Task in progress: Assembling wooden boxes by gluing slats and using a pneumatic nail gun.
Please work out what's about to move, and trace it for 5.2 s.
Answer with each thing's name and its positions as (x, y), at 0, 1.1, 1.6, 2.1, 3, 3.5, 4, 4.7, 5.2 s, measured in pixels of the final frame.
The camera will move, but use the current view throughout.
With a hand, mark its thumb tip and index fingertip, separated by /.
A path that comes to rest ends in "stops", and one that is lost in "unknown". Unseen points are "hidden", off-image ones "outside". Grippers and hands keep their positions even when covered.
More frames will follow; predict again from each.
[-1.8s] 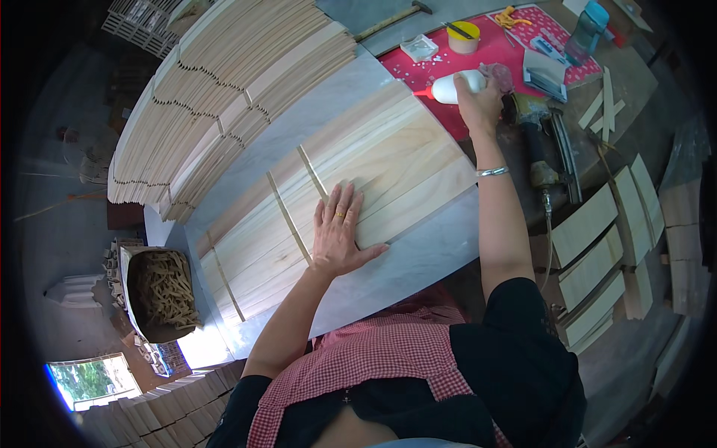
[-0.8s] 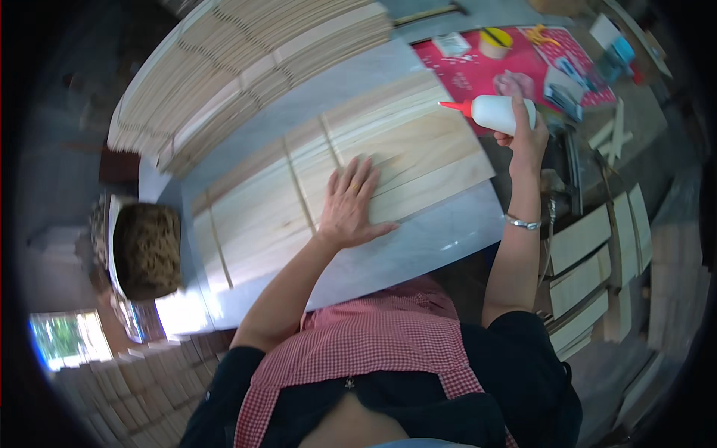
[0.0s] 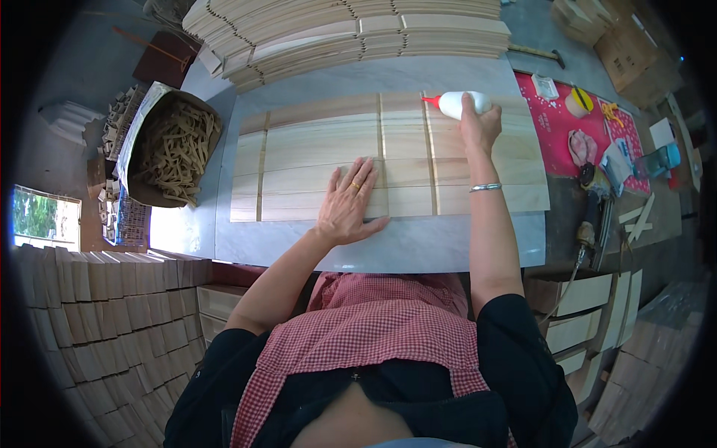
white glue bottle with red nozzle: (459, 104) (444, 132) (418, 107) (434, 201) (303, 112) (301, 117) (297, 167) (310, 202) (557, 113)
left hand: (384, 219)/(373, 169) (366, 218)/(354, 166) (337, 223)/(326, 176) (338, 218)/(326, 173) (259, 148)/(256, 130) (257, 148)/(256, 131) (257, 180)/(254, 160) (247, 182)/(247, 163) (265, 208)/(254, 177)
right hand: (466, 96)/(480, 107) (448, 126)/(462, 126) (420, 99)/(437, 106) (441, 194)/(455, 193) (299, 105)/(320, 108) (297, 110)/(317, 112) (292, 159)/(313, 155) (315, 196)/(330, 186) (557, 121)/(571, 125)

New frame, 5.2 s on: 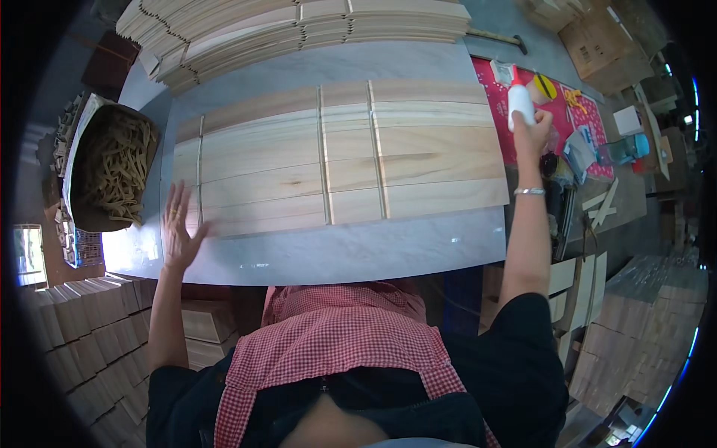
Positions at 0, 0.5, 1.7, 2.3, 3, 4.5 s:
grooved wooden slat that folds into a box frame: (350, 207) (340, 210) (335, 127) (312, 142) (323, 157) (337, 175)
left hand: (208, 220)/(193, 188) (247, 237)/(234, 200) (228, 244)/(227, 226) (242, 225)/(240, 194) (247, 215)/(243, 181) (275, 252)/(254, 199)
right hand: (519, 112)/(535, 117) (447, 208)/(450, 169) (444, 158)/(448, 146) (355, 248)/(335, 245) (364, 238)/(357, 231) (284, 263)/(260, 254)

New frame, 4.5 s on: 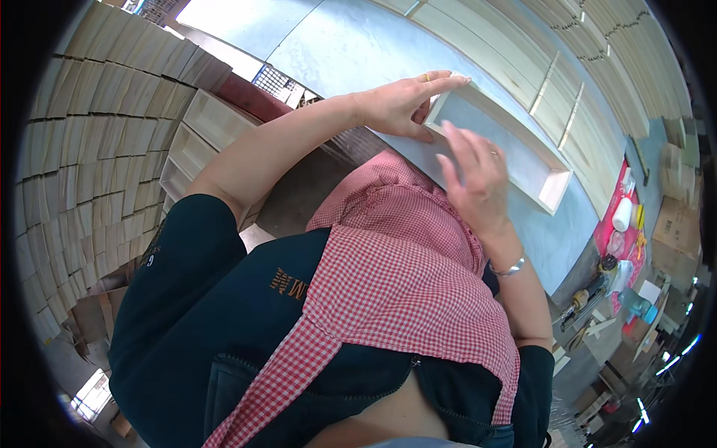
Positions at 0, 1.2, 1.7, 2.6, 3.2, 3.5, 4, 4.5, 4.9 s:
grooved wooden slat that folds into a box frame: (512, 132) (499, 138) (510, 137) (512, 135) (512, 140) (510, 135) (503, 137) stops
tan rubber band: hidden hidden (427, 52) (461, 87) (481, 112) (485, 136) (466, 123) (449, 112) (435, 104)
left hand: (424, 136)/(467, 82) (405, 149)/(417, 128) (408, 137)/(432, 91) (411, 129)/(430, 64) (429, 137)/(445, 78) (425, 138)/(446, 79) (413, 137)/(437, 80) (416, 124)/(443, 82) (428, 94)/(425, 95)
right hand: (448, 155)/(445, 127) (278, 3)/(281, 8) (434, 9)/(447, 14) (437, 80)/(438, 83) (434, 149)/(446, 148) (462, 192)/(462, 191) (555, 199)/(569, 175) (540, 217)/(553, 196) (547, 207)/(563, 200)

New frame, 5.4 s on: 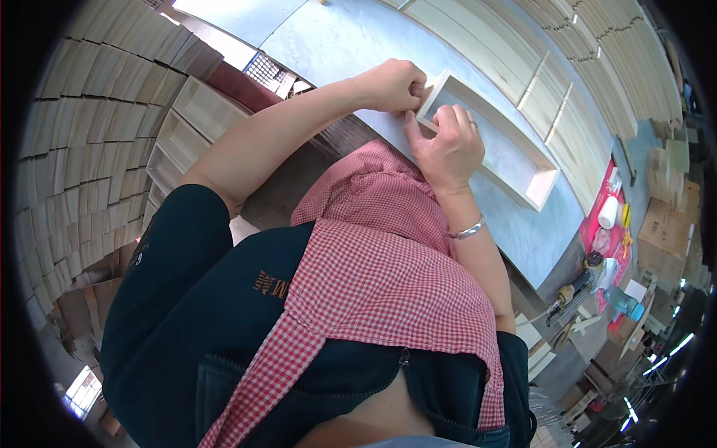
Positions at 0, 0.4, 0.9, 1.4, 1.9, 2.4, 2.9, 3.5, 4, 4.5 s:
white glue bottle with red nozzle: (608, 212) (608, 212) (608, 212) (608, 212) (608, 212) (608, 212) (608, 212) (614, 221) (588, 210) (499, 166)
grooved wooden slat that folds into a box frame: (496, 130) (497, 130) (497, 135) (490, 137) (493, 144) (492, 142) (494, 143) (499, 139) stops
tan rubber band: (427, 93) (426, 93) (455, 101) (485, 112) (515, 124) hidden hidden hidden hidden hidden
left hand: (416, 104)/(412, 104) (413, 100)/(411, 98) (412, 107)/(418, 92) (407, 116)/(416, 94) (418, 77)/(418, 77) (423, 118)/(427, 103) (407, 111)/(409, 100) (383, 74)/(372, 90) (366, 87)/(362, 99) (329, 100)/(329, 129)
right hand: (413, 121)/(435, 119) (428, 134)/(423, 121) (438, 138)/(443, 113) (532, 216)/(530, 207) (567, 211)/(550, 203) (528, 224)/(527, 213) (580, 203)/(594, 205) (610, 216)/(612, 233) (591, 220)/(598, 220) (497, 180)/(532, 158)

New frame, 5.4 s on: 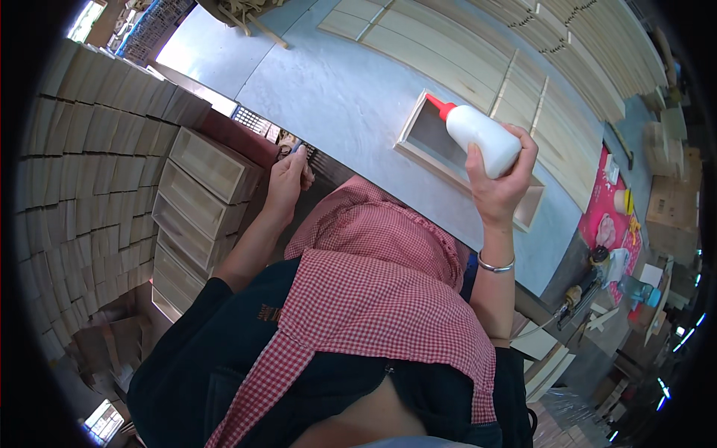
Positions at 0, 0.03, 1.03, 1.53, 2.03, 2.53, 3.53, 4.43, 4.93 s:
white glue bottle with red nozzle: (479, 138) (480, 137) (547, 211) (565, 239) (554, 270) (493, 229) (514, 257) (562, 267) (606, 194)
left hand: (299, 148)/(306, 172) (299, 148)/(306, 173) (310, 155)/(313, 177) (312, 157)/(314, 176) (313, 157)/(315, 176) (306, 163)/(310, 179) (304, 169)/(309, 181) (301, 166)/(305, 178) (345, 132)/(341, 144)
right hand: (469, 150)/(506, 129) (470, 149)/(506, 128) (536, 214)/(569, 209) (555, 241)/(583, 240) (543, 273)/(573, 270) (484, 236)/(522, 220) (501, 260)/(538, 252) (554, 271)/(571, 274) (603, 193)/(607, 199)

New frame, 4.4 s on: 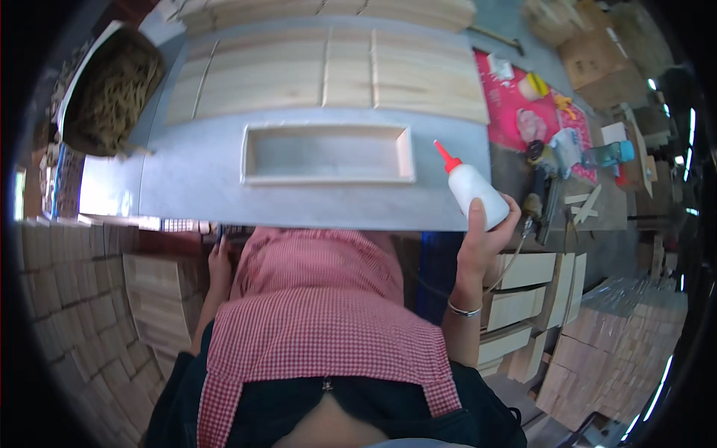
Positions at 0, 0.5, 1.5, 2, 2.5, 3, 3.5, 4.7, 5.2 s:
white glue bottle with red nozzle: (474, 193) (506, 93) (511, 102) stops
thin rectangular wooden panel: (524, 270) (524, 270) (527, 269) (534, 268) (550, 278) (535, 178) (306, 168) (317, 150) (319, 150)
left hand: (222, 238)/(232, 247) (247, 189)/(250, 201) (246, 198)/(249, 205) (236, 224)/(241, 227) (218, 251)/(224, 253) (229, 223)/(238, 224) (225, 179)/(234, 170) (249, 180)/(247, 175) (248, 182)/(245, 179)
right hand: (478, 200)/(503, 191) (507, 94)/(516, 97) (526, 259)/(523, 277) (519, 257)/(514, 275) (532, 272)/(532, 292) (499, 247)/(536, 223) (395, 209)/(375, 147) (400, 173)/(382, 119) (394, 177)/(379, 121)

